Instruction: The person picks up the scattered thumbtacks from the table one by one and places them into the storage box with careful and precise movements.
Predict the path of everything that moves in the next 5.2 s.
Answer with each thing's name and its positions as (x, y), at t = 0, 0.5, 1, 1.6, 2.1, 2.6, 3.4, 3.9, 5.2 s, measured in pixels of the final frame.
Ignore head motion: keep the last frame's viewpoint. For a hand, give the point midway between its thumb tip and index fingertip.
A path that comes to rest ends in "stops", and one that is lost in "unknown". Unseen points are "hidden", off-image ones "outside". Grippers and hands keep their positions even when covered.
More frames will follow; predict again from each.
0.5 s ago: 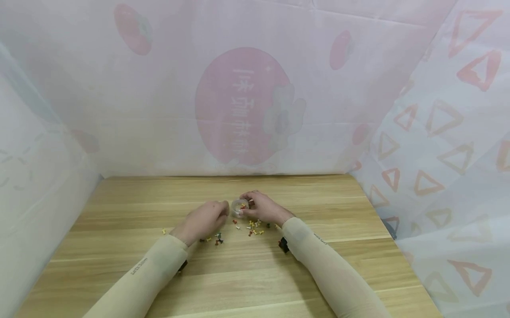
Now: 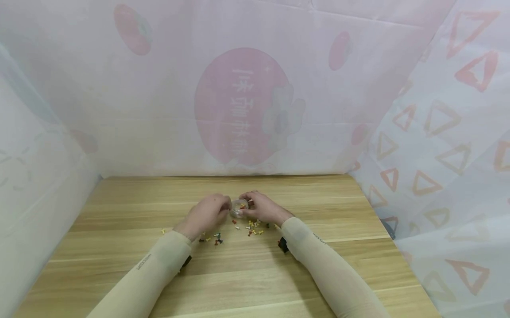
green thumbtack: (218, 235) (218, 235) (218, 235) (218, 235) (218, 235) (218, 235) (219, 235) (219, 234) (227, 210)
left hand: (223, 211) (227, 206) (229, 205) (231, 206) (224, 212) (219, 224) (214, 234) (214, 233) (221, 212)

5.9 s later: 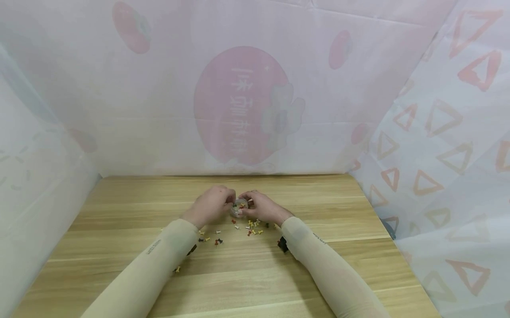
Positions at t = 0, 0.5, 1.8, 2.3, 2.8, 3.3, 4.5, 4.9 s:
white thumbtack: (218, 231) (218, 231) hidden (221, 228) (228, 214) (231, 208) hidden hidden
left hand: (227, 205) (226, 206) (213, 230) (217, 227) (222, 217) (224, 209) (223, 211) (217, 218)

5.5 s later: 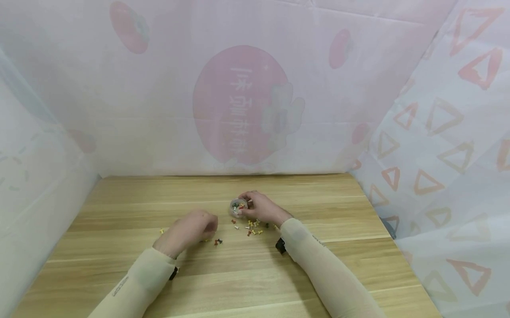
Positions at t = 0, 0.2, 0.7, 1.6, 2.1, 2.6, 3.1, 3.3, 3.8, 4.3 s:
yellow thumbtack: (209, 237) (209, 237) (211, 236) (215, 227) (223, 214) (231, 208) hidden hidden hidden hidden
red thumbtack: hidden hidden hidden hidden (213, 215) (221, 208) hidden hidden hidden hidden
left hand: (207, 232) (203, 235) (202, 235) (209, 227) (218, 216) (226, 210) (226, 210) (220, 213) (208, 220) (193, 227)

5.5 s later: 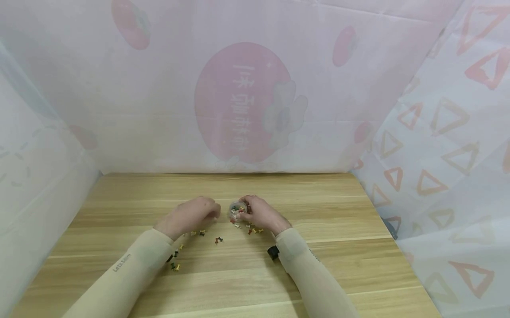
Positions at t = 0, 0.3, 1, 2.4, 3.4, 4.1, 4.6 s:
pale thumbtack: (204, 231) (204, 231) (204, 231) (204, 231) (204, 229) (211, 220) (218, 210)
left hand: (209, 219) (216, 215) (226, 207) (211, 219) (198, 228) (198, 222) (211, 215)

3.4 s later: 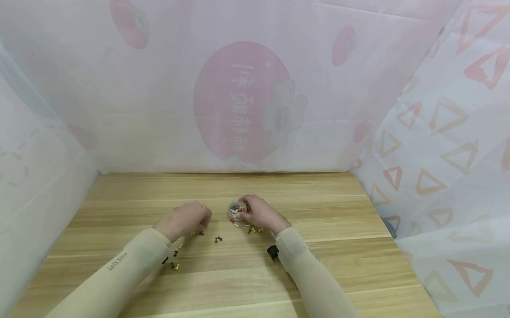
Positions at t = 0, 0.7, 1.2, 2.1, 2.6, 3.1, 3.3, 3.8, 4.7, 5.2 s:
pale thumbtack: (203, 229) (210, 219) (217, 210) (229, 202) hidden hidden hidden hidden hidden hidden
dark thumbtack: (201, 233) (201, 233) (201, 233) (201, 233) (201, 233) (201, 233) (201, 233) (201, 233) (205, 231) (213, 221)
left hand: (197, 228) (198, 221) (211, 214) (225, 206) (228, 208) (220, 211) (215, 214) (204, 226) (199, 230) (208, 220)

